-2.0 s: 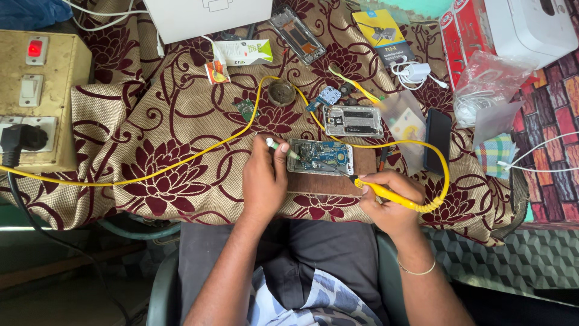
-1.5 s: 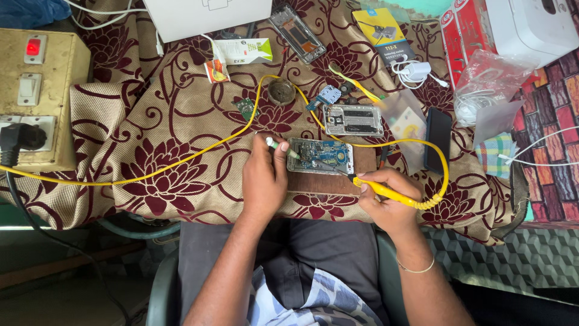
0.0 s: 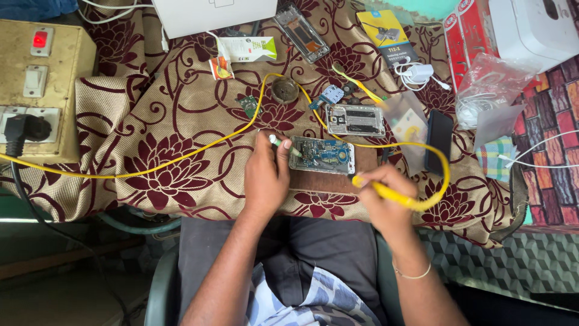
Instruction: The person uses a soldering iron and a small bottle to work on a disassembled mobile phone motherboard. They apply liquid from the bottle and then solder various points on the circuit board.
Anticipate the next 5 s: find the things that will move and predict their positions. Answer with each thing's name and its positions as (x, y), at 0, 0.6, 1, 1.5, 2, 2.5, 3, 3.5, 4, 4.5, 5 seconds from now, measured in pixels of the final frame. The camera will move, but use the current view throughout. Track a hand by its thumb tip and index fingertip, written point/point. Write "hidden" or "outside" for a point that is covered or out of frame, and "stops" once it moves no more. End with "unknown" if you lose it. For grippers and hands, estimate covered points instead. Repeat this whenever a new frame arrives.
yellow soldering iron: (380, 189) (370, 197) (384, 186) (384, 188) (380, 194) (380, 194) (378, 194) (380, 191) (382, 187) (386, 185) (379, 193)

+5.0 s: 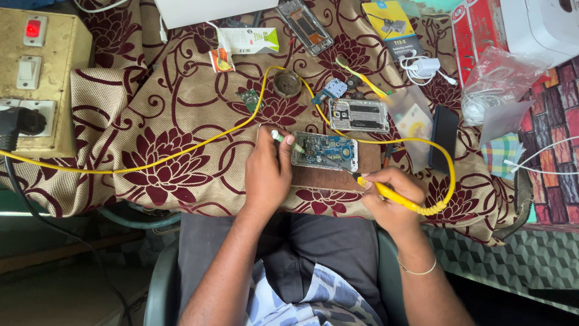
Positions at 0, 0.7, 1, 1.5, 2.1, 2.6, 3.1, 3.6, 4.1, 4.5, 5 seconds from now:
yellow soldering iron: (382, 189) (377, 193) (377, 194) (375, 194) (372, 195) (370, 197) (360, 207) (386, 190) (371, 199) (369, 199) (354, 205)
right hand: (371, 184)/(371, 179) (368, 188)/(368, 182) (369, 188)/(368, 183) (367, 188)/(367, 184) (365, 189)/(366, 185) (361, 191)/(363, 188) (353, 202)/(355, 198) (374, 183)/(375, 179) (363, 195)/(364, 190) (358, 192)/(360, 187) (346, 202)/(349, 196)

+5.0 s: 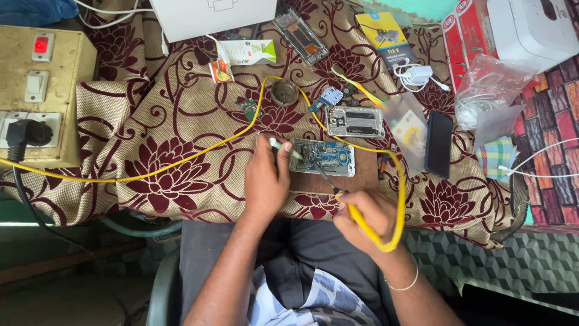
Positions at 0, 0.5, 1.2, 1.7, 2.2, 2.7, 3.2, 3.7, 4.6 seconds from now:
yellow soldering iron: (352, 208) (366, 202) stops
right hand: (345, 206)/(347, 200) (359, 197)/(361, 193) stops

